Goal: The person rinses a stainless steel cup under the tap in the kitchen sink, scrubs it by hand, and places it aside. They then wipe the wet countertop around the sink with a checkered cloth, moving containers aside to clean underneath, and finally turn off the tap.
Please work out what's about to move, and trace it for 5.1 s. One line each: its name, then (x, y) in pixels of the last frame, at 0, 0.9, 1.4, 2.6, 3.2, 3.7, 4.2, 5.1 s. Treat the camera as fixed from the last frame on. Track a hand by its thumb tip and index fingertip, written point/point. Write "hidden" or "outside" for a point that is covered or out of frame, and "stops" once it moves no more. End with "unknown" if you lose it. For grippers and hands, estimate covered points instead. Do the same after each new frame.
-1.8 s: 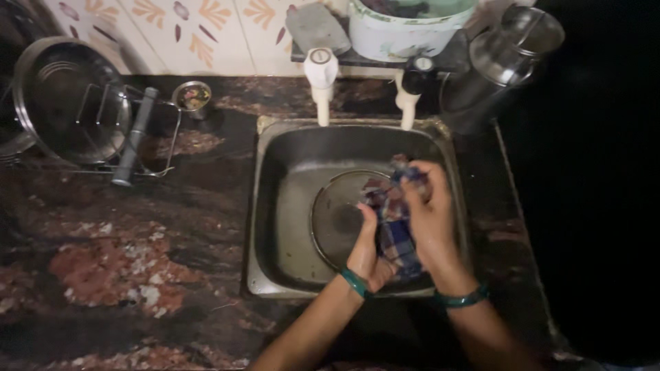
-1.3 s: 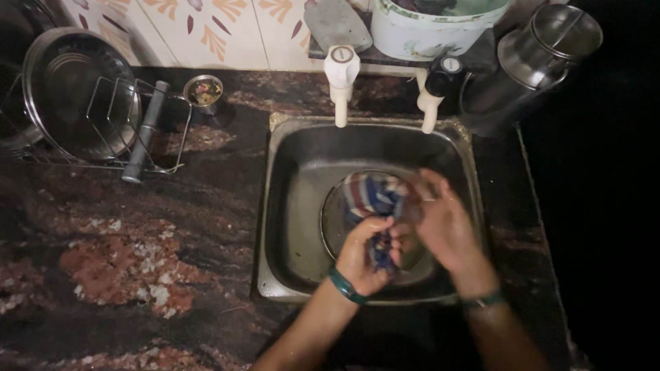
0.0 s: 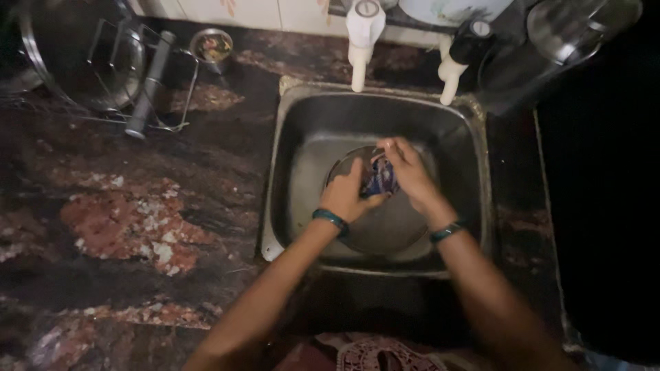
blue checkered cloth: (377, 177) (308, 210) (199, 236) (44, 179) (218, 184) (133, 301) (252, 136) (311, 70)
left hand: (383, 196)/(364, 168) (99, 161)/(72, 156) (69, 255)/(40, 241) (23, 285)/(42, 317) outside/(28, 308) outside/(20, 319) (163, 198)/(114, 215) (186, 198)/(173, 197)
right hand: (389, 143)/(378, 148) (413, 188)/(402, 158) (235, 202)/(216, 178) (9, 196)/outside (179, 180)/(181, 142) (106, 310)/(76, 280) (220, 108)/(227, 77) (295, 52)/(291, 23)

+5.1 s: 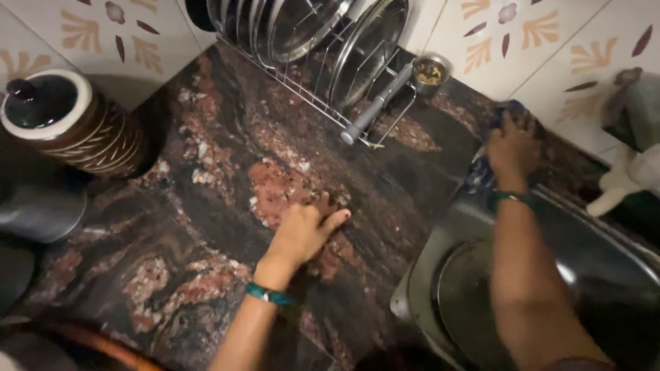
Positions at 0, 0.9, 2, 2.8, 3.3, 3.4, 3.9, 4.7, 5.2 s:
blue checkered cloth: (497, 149) (360, 217) (380, 214) (436, 186) (327, 271) (359, 240) (348, 249) (494, 154) (425, 292)
left hand: (347, 213)/(328, 202) (233, 296)/(202, 270) (228, 281)/(193, 260) (227, 280)/(195, 259) (214, 277)/(192, 254) (211, 276)/(191, 255) (303, 238)/(287, 210) (284, 204)/(290, 185) (295, 191)/(300, 177)
right hand: (493, 127)/(505, 101) (333, 200)/(329, 172) (367, 181)/(376, 178) (424, 157)/(435, 131) (309, 269)/(299, 245) (351, 235)/(345, 212) (342, 241)/(333, 222) (499, 134)/(510, 136) (437, 261)/(434, 251)

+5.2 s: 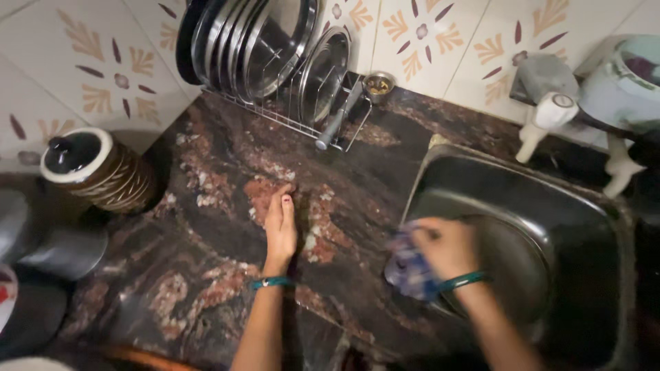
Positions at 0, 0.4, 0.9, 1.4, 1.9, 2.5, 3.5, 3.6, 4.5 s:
blue checkered cloth: (415, 263) (344, 252) (317, 245) (355, 188) (238, 175) (289, 305) (302, 288) (315, 288) (646, 355)
left hand: (286, 198)/(288, 188) (271, 235)/(277, 218) (246, 223)/(245, 210) (217, 227)/(219, 215) (196, 275)/(184, 276) (187, 331)/(182, 311) (228, 303)/(218, 296) (246, 295)/(235, 288) (367, 236)/(360, 226)
right hand: (418, 233)/(414, 227) (324, 264)/(321, 228) (281, 273)/(278, 237) (336, 185)/(347, 156) (225, 180)/(220, 145) outside (286, 302)/(271, 274) (305, 302)/(292, 273) (630, 335)/outside

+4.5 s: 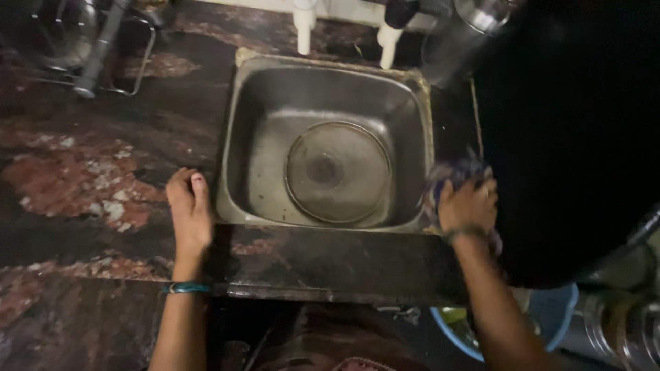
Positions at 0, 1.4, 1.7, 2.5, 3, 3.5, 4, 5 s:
blue checkered cloth: (459, 194) (180, 81) (213, 46) (298, 90) (129, 213) outside (63, 114) (7, 132)
left hand: (198, 179)/(193, 171) (64, 186)/(49, 174) (92, 168)/(69, 161) (79, 173)/(68, 167) outside outside outside outside
right hand: (446, 183)/(477, 176) (186, 80)/(163, 49) (228, 50)/(206, 18) (318, 67)/(313, 60) (136, 252)/(102, 229) outside (56, 127)/(41, 89) outside

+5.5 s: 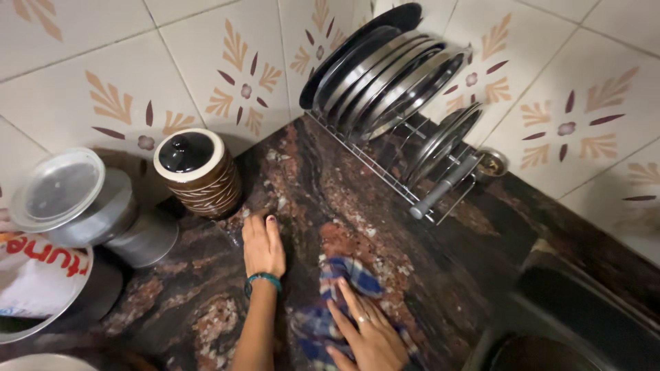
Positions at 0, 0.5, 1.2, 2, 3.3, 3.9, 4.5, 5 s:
blue checkered cloth: (342, 309) (344, 207) (365, 260) (369, 353) (425, 320) (501, 224) outside outside
left hand: (269, 218)/(266, 217) (271, 217)/(267, 211) (251, 265)/(242, 267) (245, 254)/(225, 250) (391, 295)/(377, 261) (410, 294)/(397, 254) (376, 271)/(373, 249) (447, 349)/(432, 293)
right hand: (333, 349)/(329, 301) (328, 207)/(339, 177) (352, 257)/(347, 227) (381, 362)/(347, 336) (414, 321)/(426, 276) (477, 221)/(507, 206) outside outside

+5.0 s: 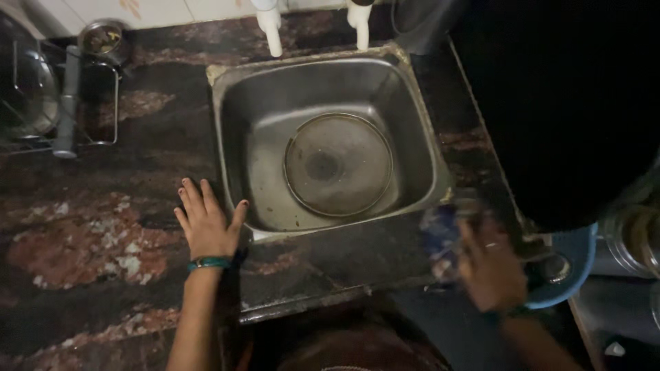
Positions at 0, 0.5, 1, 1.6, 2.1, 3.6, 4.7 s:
blue checkered cloth: (454, 242) (445, 113) (446, 204) (185, 223) (182, 256) (67, 195) (34, 246)
left hand: (245, 203)/(200, 180) (235, 190)/(201, 172) (176, 201)/(178, 184) (128, 238)/(91, 230) (100, 222)/(69, 213) (9, 235)/outside outside
right hand: (460, 260)/(460, 219) (429, 101)/(447, 73) (413, 216)/(432, 183) (161, 243)/(139, 208) (172, 285)/(143, 251) (35, 205)/(7, 170) (31, 292)/outside

